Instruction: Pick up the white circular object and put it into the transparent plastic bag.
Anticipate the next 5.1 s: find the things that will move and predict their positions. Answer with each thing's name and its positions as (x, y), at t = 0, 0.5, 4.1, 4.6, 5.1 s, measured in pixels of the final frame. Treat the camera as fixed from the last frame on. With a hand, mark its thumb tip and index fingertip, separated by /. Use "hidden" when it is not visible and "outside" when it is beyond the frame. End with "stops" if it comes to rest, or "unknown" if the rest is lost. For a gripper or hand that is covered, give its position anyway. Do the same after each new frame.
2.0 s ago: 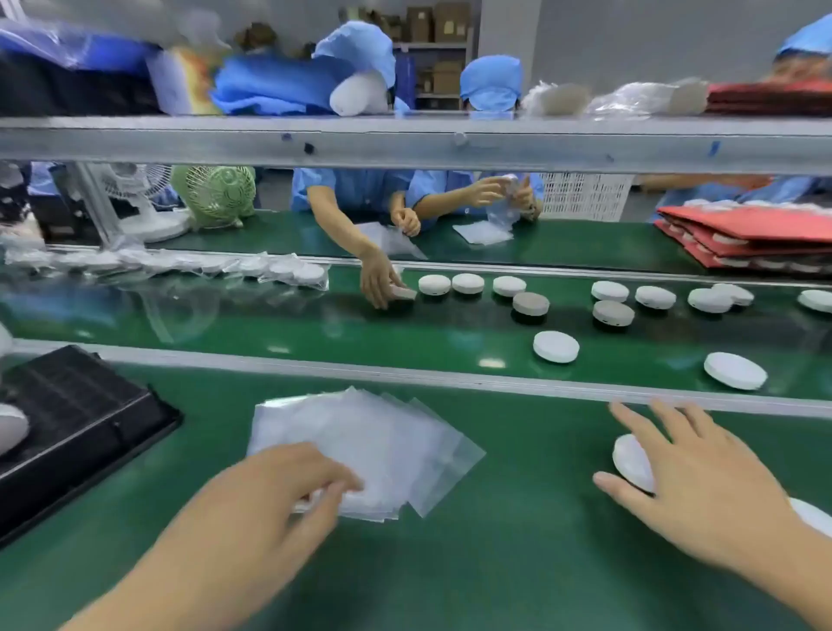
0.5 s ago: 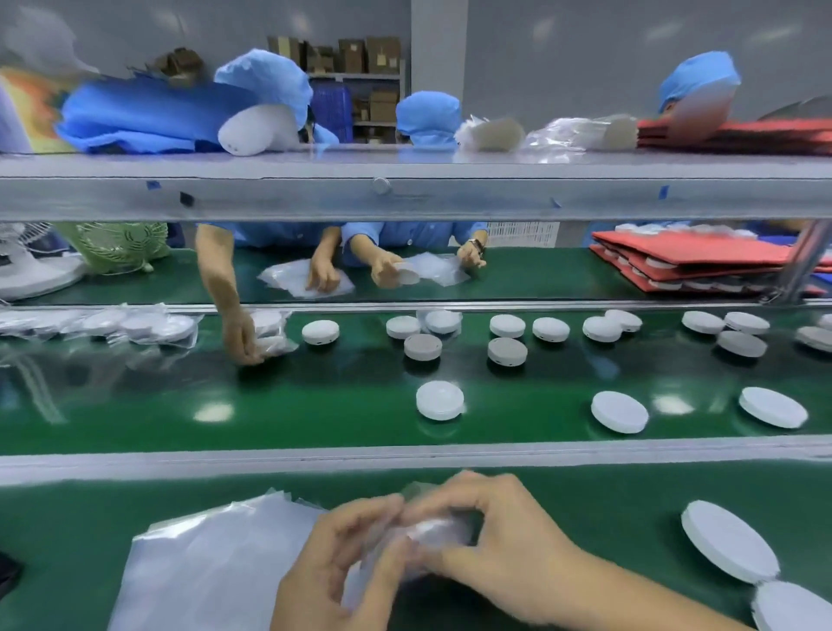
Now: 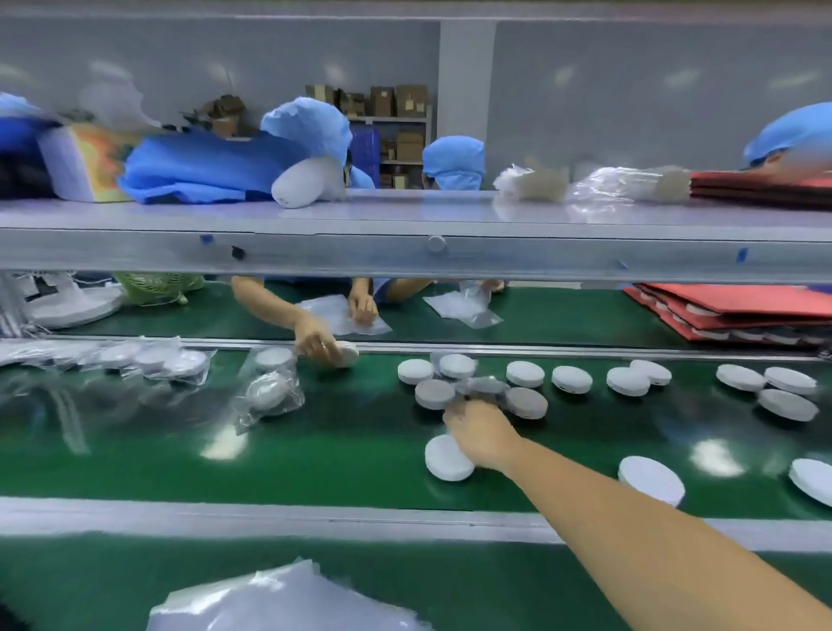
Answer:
white round disc: (481, 386) (333, 400) stops
white round disc: (449, 457) (487, 548) (454, 405) stops
white round disc: (650, 480) (650, 480) (482, 624) (522, 391) (522, 391)
white round disc: (814, 481) (814, 481) (814, 481) (674, 565) outside
clear plastic bag: (481, 386) (330, 404) stops
clear plastic bag: hidden outside (454, 408) stops
clear plastic bag: hidden hidden (473, 601) (519, 388) (519, 388)
right hand: (447, 420)/(449, 425) (478, 537)/(480, 520) (456, 578)/(478, 572) (507, 456)/(522, 437) outside/(504, 603)

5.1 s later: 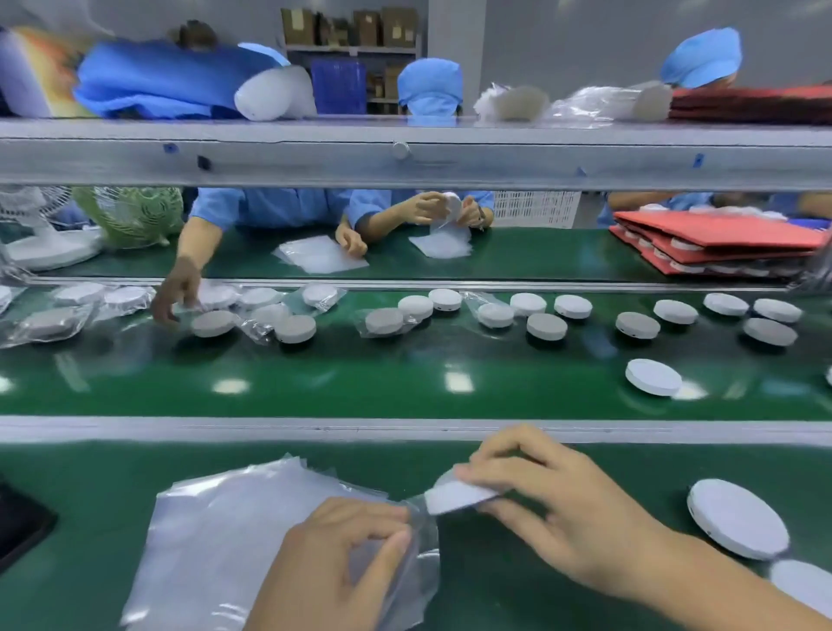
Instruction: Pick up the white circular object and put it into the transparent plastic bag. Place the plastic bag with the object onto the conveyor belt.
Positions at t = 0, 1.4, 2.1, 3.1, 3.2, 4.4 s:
white round disc: (462, 494) (217, 341) stops
white round disc: (737, 518) hidden (699, 527) (408, 508) (406, 477) (316, 360)
white round disc: (803, 585) (803, 585) (803, 585) (803, 585) (793, 584) (628, 562)
clear plastic bag: (400, 553) (217, 345) stops
clear plastic bag: hidden (372, 528) (392, 603) (409, 502) (403, 467) (316, 365)
left hand: (408, 548)/(419, 550) (420, 582)/(412, 579) (415, 518)/(415, 524) (390, 435)/(392, 421) (387, 428)/(375, 410) (410, 532)/(425, 524)
right hand: (484, 492)/(458, 467) (420, 384)/(415, 379) (664, 506)/(665, 464) (398, 455)/(395, 452) (392, 419)/(408, 428) (614, 584)/(594, 528)

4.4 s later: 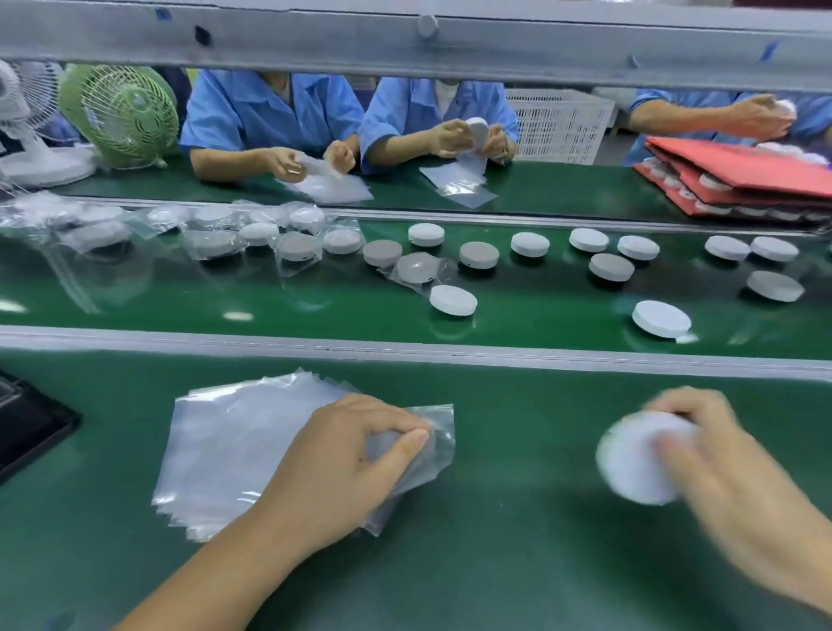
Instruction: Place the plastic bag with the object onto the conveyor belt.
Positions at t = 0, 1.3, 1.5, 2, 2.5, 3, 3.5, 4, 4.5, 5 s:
white round disc: (643, 457) (434, 245) stops
white round disc: (452, 301) (377, 297) (374, 313) (397, 354) (442, 274) (429, 253) stops
white round disc: (660, 319) (660, 319) (660, 319) (660, 319) (660, 319) (511, 301) (424, 379) (417, 345) (457, 257) (457, 257)
white round disc: (775, 285) (775, 285) (775, 285) (775, 285) (775, 285) (775, 285) (775, 285) (775, 285) (775, 285) (551, 260)
clear plastic bag: (410, 449) (435, 246) stops
clear plastic bag: hidden (379, 430) (353, 388) (378, 380) (441, 277) (427, 256) stops
clear plastic bag: hidden hidden hidden hidden (385, 438) (398, 425) (416, 415) (417, 350) (458, 260) (458, 260)
left hand: (425, 433)/(439, 428) (400, 442)/(401, 450) (376, 391)/(384, 407) (425, 426)/(421, 364) (415, 491)/(411, 452) (414, 437)/(418, 446) (407, 395)/(425, 385) (404, 347)/(393, 317) (413, 466)/(414, 462) (409, 456)/(418, 446)
right hand: (625, 478)/(606, 433) (378, 306)/(390, 277) (400, 323)/(386, 294) (434, 385)/(429, 373) (467, 269)/(464, 276) (502, 301)/(519, 294) (439, 411)/(444, 390) (425, 307)/(449, 334) (495, 288)/(493, 303) (551, 295)/(555, 289)

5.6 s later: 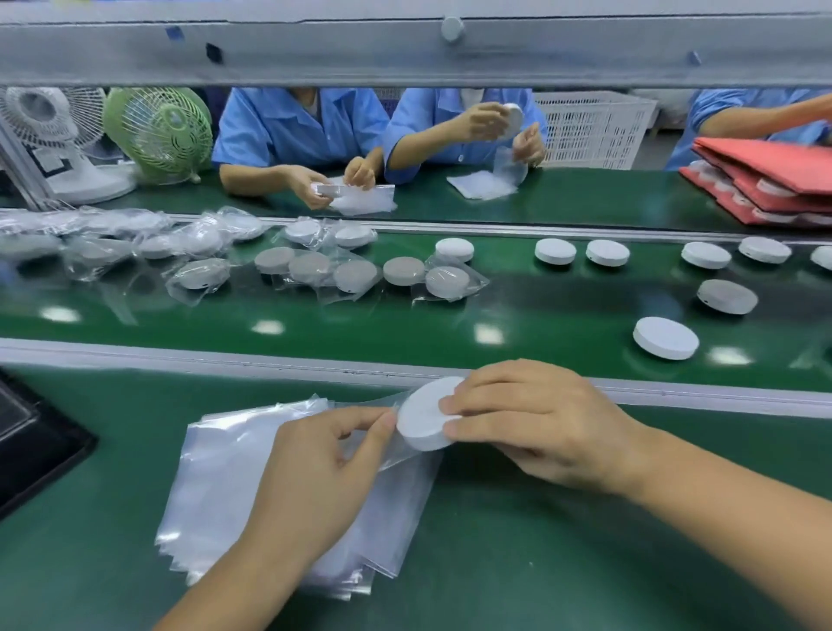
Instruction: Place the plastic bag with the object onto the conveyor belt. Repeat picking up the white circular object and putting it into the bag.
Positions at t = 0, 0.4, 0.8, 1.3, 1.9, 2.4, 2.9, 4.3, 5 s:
white round disc: (433, 414) (442, 426) (432, 360) (485, 280) stops
white round disc: (666, 338) (666, 338) (666, 338) (572, 325) (445, 459) (418, 457) (484, 273) (413, 233) (413, 233)
white round disc: hidden (802, 343) (802, 343) (802, 343) (802, 343) (802, 343) (802, 343) (467, 417) (447, 267)
clear plastic bag: (390, 429) (422, 431) (439, 355) (485, 283) stops
clear plastic bag: hidden hidden hidden (393, 478) (415, 460) (429, 443) (483, 278) (415, 235) (415, 235)
clear plastic bag: hidden hidden hidden hidden hidden hidden (389, 469) (446, 381) (440, 246)
left hand: (390, 415)/(406, 417) (444, 455)/(423, 385) (411, 456)/(394, 421) (416, 478)/(417, 484) (404, 426)/(415, 443) (405, 400)/(410, 373) (424, 560)/(422, 532) (434, 419)/(443, 401) (434, 506)/(433, 479)
right hand: (477, 410)/(451, 411) (448, 411)/(440, 379) (445, 331)/(444, 326) (538, 320)/(548, 306) (483, 427)/(441, 425) (412, 419)/(428, 413) (505, 289)/(505, 286) (476, 435)/(473, 401) (454, 284)/(444, 285)

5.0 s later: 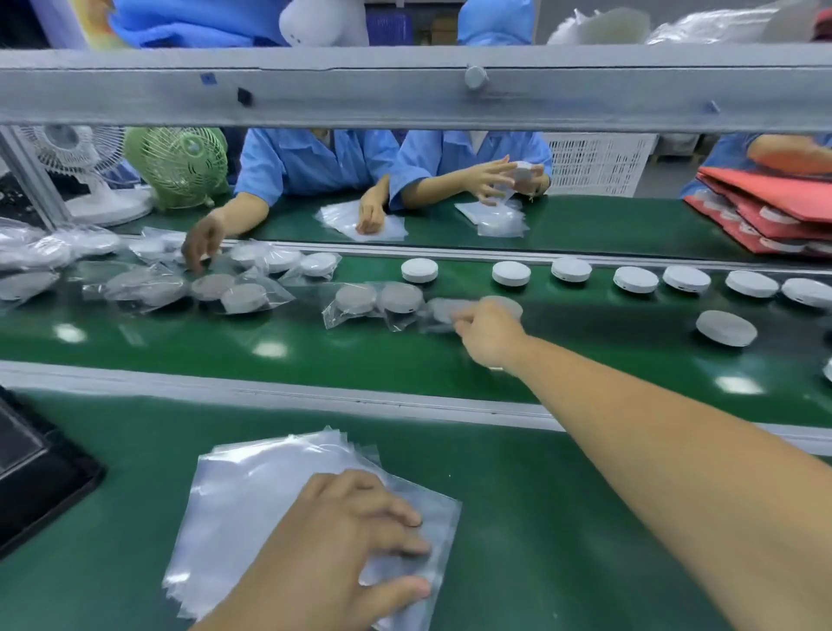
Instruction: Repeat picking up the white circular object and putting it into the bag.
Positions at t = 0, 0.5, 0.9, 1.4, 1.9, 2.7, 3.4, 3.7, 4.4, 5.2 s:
white round disc: (451, 312) (111, 313) stops
white round disc: (501, 308) (501, 308) (445, 302) (408, 457) (390, 469) (449, 297) stops
white round disc: (725, 328) (725, 328) (725, 328) (725, 328) (725, 328) (553, 413) (444, 467) (431, 493) (335, 300) (335, 300)
white round disc: hidden (632, 354) (632, 354) (632, 354) (632, 354) (632, 354) (632, 354) (632, 354) (577, 422) (468, 557)
clear plastic bag: (446, 315) (112, 316) stops
clear plastic bag: (413, 540) (412, 496) (381, 457) (376, 456) (401, 461) (426, 302) stops
clear plastic bag: hidden hidden hidden hidden hidden (408, 484) (398, 459) (431, 486) (328, 301) (328, 301)
clear plastic bag: hidden hidden hidden hidden hidden hidden hidden hidden (379, 507) (455, 592)
left hand: (437, 590)/(436, 554) (434, 507)/(442, 509) (399, 462)/(407, 456) (366, 442)/(376, 448) (413, 438)/(387, 405) (443, 522)/(449, 526) (420, 448)/(433, 429) (431, 452)/(428, 425) (418, 551)/(419, 511) (461, 498)/(468, 480)
right hand: (458, 326)/(448, 326) (468, 357)/(465, 344) (450, 332)/(454, 326) (472, 444)/(439, 444) (419, 476)/(411, 427) (545, 316)/(556, 306) (471, 475)/(464, 452) (452, 521)/(430, 476) (519, 339)/(529, 316) (467, 523)/(475, 491)

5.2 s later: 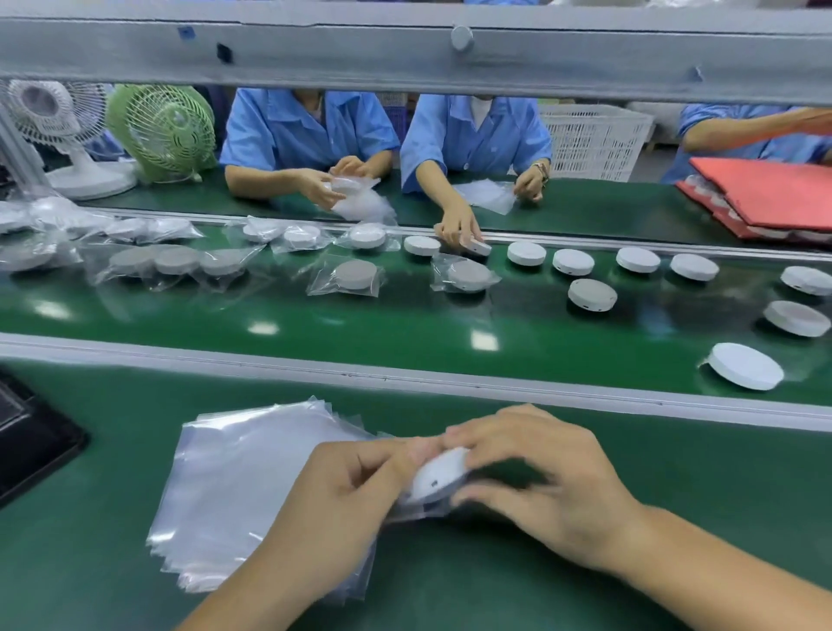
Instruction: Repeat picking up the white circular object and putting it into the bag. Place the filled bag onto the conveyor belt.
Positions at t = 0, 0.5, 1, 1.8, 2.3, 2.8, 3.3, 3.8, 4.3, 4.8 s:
white round disc: (435, 476) (447, 343) (389, 268) stops
white round disc: (745, 366) (745, 366) (745, 366) (395, 480) (397, 450) (512, 283) (475, 281) stops
white round disc: hidden hidden hidden hidden (758, 352) (758, 352) (758, 352) (758, 352) (758, 352) (639, 340)
clear plastic bag: (416, 492) (447, 336) (382, 274) stops
clear plastic bag: hidden hidden (367, 450) (360, 470) (391, 438) (519, 287) (479, 285) stops
clear plastic bag: hidden hidden hidden hidden hidden (381, 481) (401, 471) (425, 464) (424, 462) (411, 465)
left hand: (443, 459)/(451, 442) (396, 448)/(401, 425) (402, 509)/(392, 512) (397, 439)/(408, 442) (389, 414)/(397, 391) (402, 495)/(396, 493) (428, 471)/(429, 447) (443, 514)/(446, 499) (429, 498)/(428, 507) (429, 489)/(432, 504)
right hand: (449, 484)/(457, 453) (460, 326)/(457, 321) (559, 302)/(558, 300) (460, 465)/(420, 455) (411, 440)/(408, 423) (484, 309)/(490, 304) (430, 437)/(429, 433) (484, 396)/(473, 401) (495, 389)/(483, 385) (629, 354)/(628, 329)

